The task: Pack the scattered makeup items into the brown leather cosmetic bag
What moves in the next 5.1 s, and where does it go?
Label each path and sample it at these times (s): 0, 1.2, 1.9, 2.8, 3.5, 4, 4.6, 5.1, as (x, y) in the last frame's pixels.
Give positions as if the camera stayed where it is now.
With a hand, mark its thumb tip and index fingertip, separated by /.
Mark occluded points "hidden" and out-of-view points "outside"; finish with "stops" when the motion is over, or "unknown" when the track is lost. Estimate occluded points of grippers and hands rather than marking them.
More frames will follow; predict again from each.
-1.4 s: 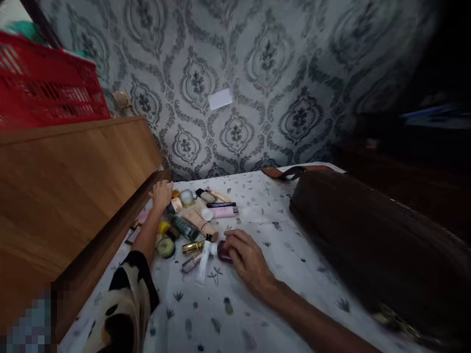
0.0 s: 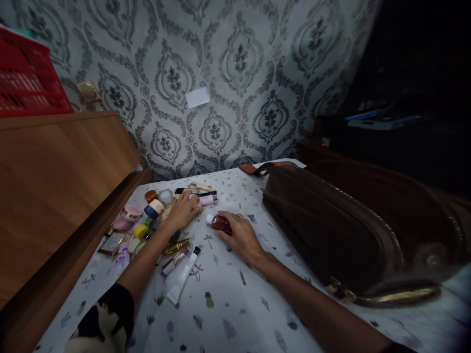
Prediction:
dark red bottle with white cap: (220, 224) (216, 220) (210, 217) stops
white tube with black cap: (183, 276) (195, 236) (183, 232) (192, 229) stops
gold cosmetic tube: (177, 247) (195, 224) stops
dark green bottle: hidden (169, 222) (178, 219) (174, 219) stops
beige tube with white cap: (180, 201) (180, 201) (180, 201) (180, 201) (180, 201) (180, 201) (180, 201) (192, 191)
long peach tube: (169, 215) (169, 215) (169, 215) (169, 215) (169, 215) (169, 215) (169, 215) (193, 200)
dark jar with peach lid: (154, 209) (154, 209) (154, 209) (151, 208) (148, 204) (146, 205) stops
left hand: (201, 207)/(200, 201) (193, 239)/(193, 226) (179, 233)/(178, 219) (148, 210)/(146, 214) (143, 203)/(146, 195) (174, 202)/(173, 196) (177, 208)/(177, 199) (190, 195)/(191, 198)
right hand: (218, 230)/(216, 214) (220, 228)/(216, 216) (220, 230)/(212, 219) (220, 229)/(212, 218) (221, 229)/(213, 217) (222, 230)/(212, 216) (223, 229)/(213, 215) (225, 221)/(217, 215)

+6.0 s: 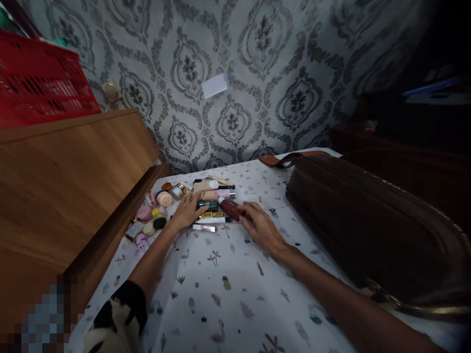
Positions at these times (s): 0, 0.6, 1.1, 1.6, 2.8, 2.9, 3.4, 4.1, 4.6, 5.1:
frosted jar with gold lid: (178, 191) (178, 191) (178, 191) (178, 191) (182, 248) (188, 253) (228, 286) (245, 275) (273, 258) (267, 256)
left hand: (206, 206)/(201, 192) (196, 206)/(195, 194) (165, 212)/(170, 211) (181, 191)/(180, 188) (179, 227)/(186, 227) (188, 235)/(194, 231) (246, 292)/(227, 241) (232, 277)/(220, 231) (249, 243)/(250, 233) (251, 243)/(251, 240)
right hand: (242, 216)/(235, 209) (237, 222)/(229, 213) (206, 241)/(197, 229) (201, 220)/(198, 210) (207, 234)/(197, 225) (210, 241)/(199, 230) (231, 254)/(220, 250) (252, 262)/(241, 251) (264, 242)/(253, 236) (257, 270)/(248, 232)

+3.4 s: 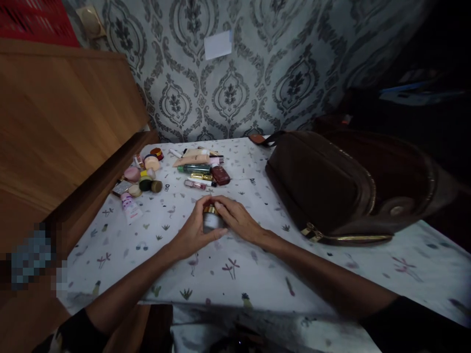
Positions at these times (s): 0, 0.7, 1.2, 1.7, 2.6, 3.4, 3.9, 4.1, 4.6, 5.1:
frosted jar with gold lid: (212, 217) (222, 210) (245, 201) (242, 202) (241, 201) (239, 202) (240, 201) (240, 201) (238, 202) (237, 205)
left hand: (224, 228)/(213, 195) (213, 219)/(207, 188) (231, 196)/(233, 191) (233, 196)/(232, 196) (238, 217)/(235, 189) (245, 228)/(236, 189) stops
right hand: (215, 202)/(205, 201) (231, 210)/(223, 203) (243, 196)/(234, 193) (233, 218)/(231, 190) (236, 218)/(232, 191) (249, 225)/(239, 219) (255, 206)/(245, 189) (267, 200)/(256, 194) (244, 214)/(241, 189) (244, 217)/(243, 191)

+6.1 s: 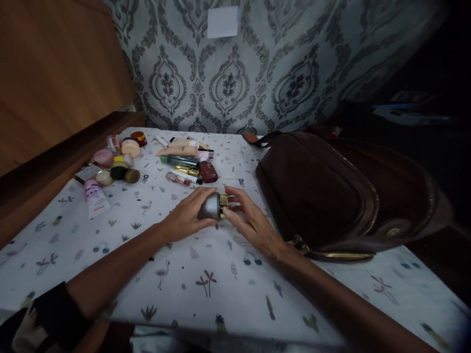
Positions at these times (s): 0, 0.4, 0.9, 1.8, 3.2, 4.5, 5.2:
frosted jar with gold lid: (214, 206) (220, 214) (222, 216) (223, 215) (226, 220) (222, 218) (227, 222)
left hand: (219, 222)/(220, 190) (225, 231)/(225, 196) (228, 234)/(229, 199) (229, 233)/(230, 198) (238, 241)/(226, 195) (232, 240)/(228, 207) (230, 241)/(226, 203)
right hand: (223, 209)/(222, 189) (233, 201)/(225, 196) (234, 210)/(227, 199) (229, 221)/(225, 200) (232, 210)/(228, 217) (232, 222)/(226, 203) (235, 207)/(232, 218)

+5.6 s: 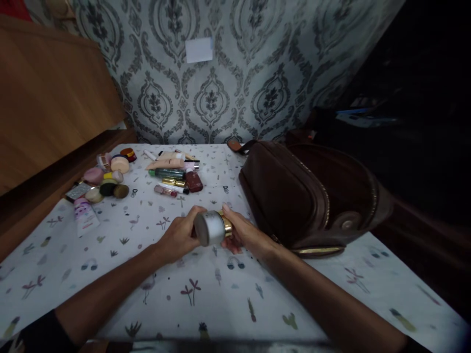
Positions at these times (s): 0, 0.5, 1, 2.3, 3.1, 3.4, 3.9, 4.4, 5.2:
frosted jar with gold lid: (213, 228) (210, 229) (208, 213) (336, 159) (306, 182) (297, 183) (277, 166) (269, 166) (276, 166)
brown leather cosmetic bag: (309, 196) (309, 196) (309, 196) (309, 196) (309, 196) (306, 208) (307, 204) (319, 206) (337, 210)
left hand: (208, 238)/(206, 219) (206, 216)/(207, 225) (201, 203)/(203, 197) (363, 167)/(336, 146) (306, 177)/(287, 194) (292, 173)/(277, 199) (290, 176)/(282, 198) (307, 173)/(299, 199) (326, 169)/(318, 183)
right hand: (219, 202)/(214, 230) (219, 214)/(209, 215) (225, 219)/(213, 205) (364, 166)/(358, 147) (316, 184)/(315, 179) (305, 183)/(302, 181) (279, 177)/(280, 163) (265, 168)/(270, 165) (299, 163)/(291, 170)

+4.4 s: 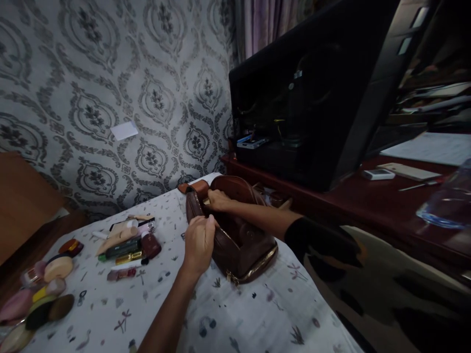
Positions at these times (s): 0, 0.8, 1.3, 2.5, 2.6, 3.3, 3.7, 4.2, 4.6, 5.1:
left hand: (210, 215)/(222, 231) (215, 210)/(222, 218) (189, 197)/(200, 186) (192, 218)/(206, 212) (194, 219)/(204, 218) (196, 202)/(203, 203) (204, 192)/(202, 207) (217, 203)/(219, 214) (227, 224)/(231, 227) (245, 267)/(225, 242)
right hand: (203, 207)/(207, 201) (213, 201)/(213, 206) (210, 231)/(212, 210) (212, 227)/(216, 231) (212, 228)/(219, 236) (214, 244)/(214, 238) (221, 237)/(222, 236) (223, 236)/(225, 235) (245, 255)/(234, 225) (245, 259)/(236, 227)

